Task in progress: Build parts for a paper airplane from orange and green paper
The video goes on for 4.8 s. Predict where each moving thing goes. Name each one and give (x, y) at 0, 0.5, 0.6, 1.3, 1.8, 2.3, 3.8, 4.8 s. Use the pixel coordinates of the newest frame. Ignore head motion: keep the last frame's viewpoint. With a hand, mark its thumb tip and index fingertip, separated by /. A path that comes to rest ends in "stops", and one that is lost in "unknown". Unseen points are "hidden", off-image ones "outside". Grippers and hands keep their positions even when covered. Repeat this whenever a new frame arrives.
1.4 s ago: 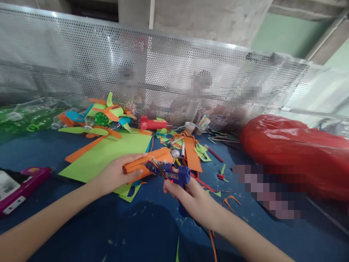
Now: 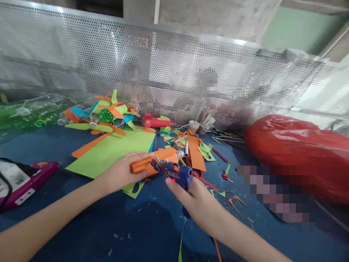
blue hot glue gun: (176, 173) (175, 173) (172, 174) (193, 160) (193, 166) (194, 173) (177, 171) (180, 169)
right hand: (166, 178)/(164, 183) (166, 178)/(169, 189) (163, 180)/(166, 192) (182, 162)/(190, 181) (182, 173)/(179, 174) (185, 185)/(184, 186) (168, 176)/(180, 192) unknown

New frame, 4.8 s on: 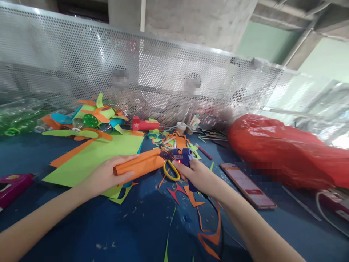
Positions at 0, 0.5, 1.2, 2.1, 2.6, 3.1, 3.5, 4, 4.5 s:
blue hot glue gun: (160, 169) (161, 167) (164, 164) (195, 171) (201, 173) stops
left hand: (135, 171)/(138, 157) (135, 172)/(137, 158) (135, 172)/(137, 157) (134, 173)/(138, 157) (129, 179)/(137, 163) (128, 179)/(137, 165) (127, 178)/(138, 163) (125, 179)/(138, 166) (126, 175)/(137, 166)

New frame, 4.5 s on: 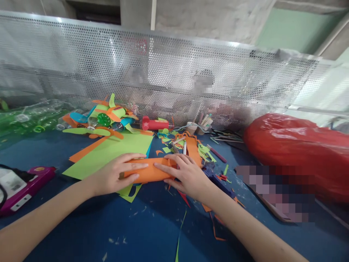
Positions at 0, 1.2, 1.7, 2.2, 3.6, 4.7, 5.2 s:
plastic bottle wrapped in orange paper: (151, 170) (149, 156) (153, 152) (153, 153) (160, 157) stops
blue hot glue gun: (215, 178) (215, 178) (215, 178) (215, 178) (212, 176) (212, 157) (215, 148)
long white glue stick: hidden hidden hidden hidden (187, 174) (180, 185) (178, 197)
left hand: (137, 174)/(148, 166) (137, 162)/(131, 152) (142, 165)/(145, 156) (141, 164)/(145, 154) (192, 176)/(190, 183) (191, 179)/(191, 184) (195, 181)/(196, 192)
right hand: (166, 179)/(156, 165) (206, 154)/(202, 153) (256, 158)/(262, 156) unknown

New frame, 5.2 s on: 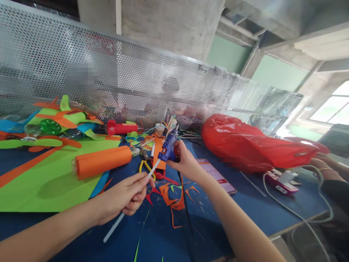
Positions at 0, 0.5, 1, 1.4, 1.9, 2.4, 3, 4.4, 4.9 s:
plastic bottle wrapped in orange paper: (106, 161) (106, 161) (106, 161) (106, 161) (106, 161) (106, 161) (103, 158) hidden (111, 166)
blue hot glue gun: (170, 145) (169, 146) (168, 147) (167, 148) (167, 145) (176, 155) hidden (176, 156) (169, 143)
long white glue stick: (135, 197) (137, 197) (135, 199) (132, 201) (137, 198) (171, 190) (162, 188) (166, 183) (162, 197)
left hand: (150, 177)/(152, 187) (156, 171)/(156, 179) (156, 172)/(154, 181) (154, 174)/(152, 182) (157, 169)/(160, 176) (129, 158)/(132, 155) (93, 167)/(91, 146) unknown
right hand: (166, 159)/(172, 150) (167, 161)/(174, 152) (166, 162)/(173, 153) (165, 163)/(173, 154) (167, 161)/(172, 153) (180, 164)/(178, 156) (155, 161)/(152, 154) (181, 163)/(180, 160) (173, 155)/(171, 146)

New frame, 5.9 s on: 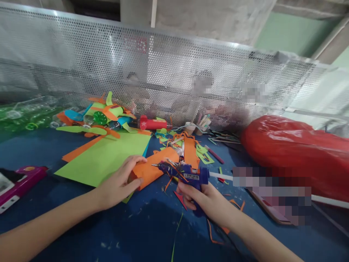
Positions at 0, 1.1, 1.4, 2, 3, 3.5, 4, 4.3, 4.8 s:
blue hot glue gun: (189, 175) (178, 193) (181, 189) (180, 192) (197, 168) (204, 163) (210, 155) (210, 161) (221, 180)
long white glue stick: (278, 190) (264, 213) (264, 210) (262, 215) (281, 184) (290, 176) (186, 179) (191, 187) (183, 195)
left hand: (140, 175)/(146, 161) (139, 174)/(153, 162) (138, 174)/(153, 162) (138, 173)/(153, 162) (137, 172)/(151, 162) (138, 172)/(151, 162) (140, 173)/(153, 166) (138, 173)/(152, 164) (142, 179)/(152, 175)
right hand: (177, 182)/(184, 193) (167, 202)/(168, 202) (170, 197)/(172, 201) (169, 200)/(169, 202) (186, 175)/(189, 182) (192, 166)/(203, 184) (207, 161)/(211, 160) (207, 168)/(212, 165) (183, 172)/(170, 159)

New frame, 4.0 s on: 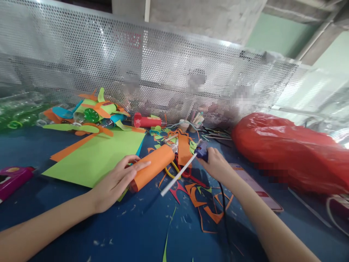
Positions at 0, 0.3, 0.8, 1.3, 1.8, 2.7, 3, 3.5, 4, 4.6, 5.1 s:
plastic bottle wrapped in orange paper: (154, 166) (152, 165) (153, 166) (153, 166) (154, 166) (146, 153) (147, 152) (166, 168) (164, 168) (165, 171) (165, 177)
blue hot glue gun: (202, 151) (202, 156) (210, 172) (210, 172) (210, 172) (207, 164) (218, 167) stops
long white glue stick: (179, 174) (184, 182) (175, 189) (175, 189) (175, 189) (204, 203) (207, 204) stops
left hand: (133, 169)/(147, 162) (131, 169)/(146, 160) (135, 175)/(146, 171) (131, 176)/(143, 171) (137, 175)/(144, 174) (133, 157)/(132, 146) (135, 161)/(135, 145) (151, 204)/(152, 154) (151, 211)/(160, 167) (151, 212)/(158, 164) (147, 182)/(154, 169)
right hand: (199, 157)/(204, 155) (200, 163)/(204, 160) (176, 167)/(164, 155) (179, 164)/(168, 153) (171, 175)/(155, 168) (217, 174)/(209, 164) (203, 162)/(199, 153) (168, 190)/(162, 162) (168, 179)/(160, 163) (173, 192)/(161, 160) (173, 185)/(164, 167)

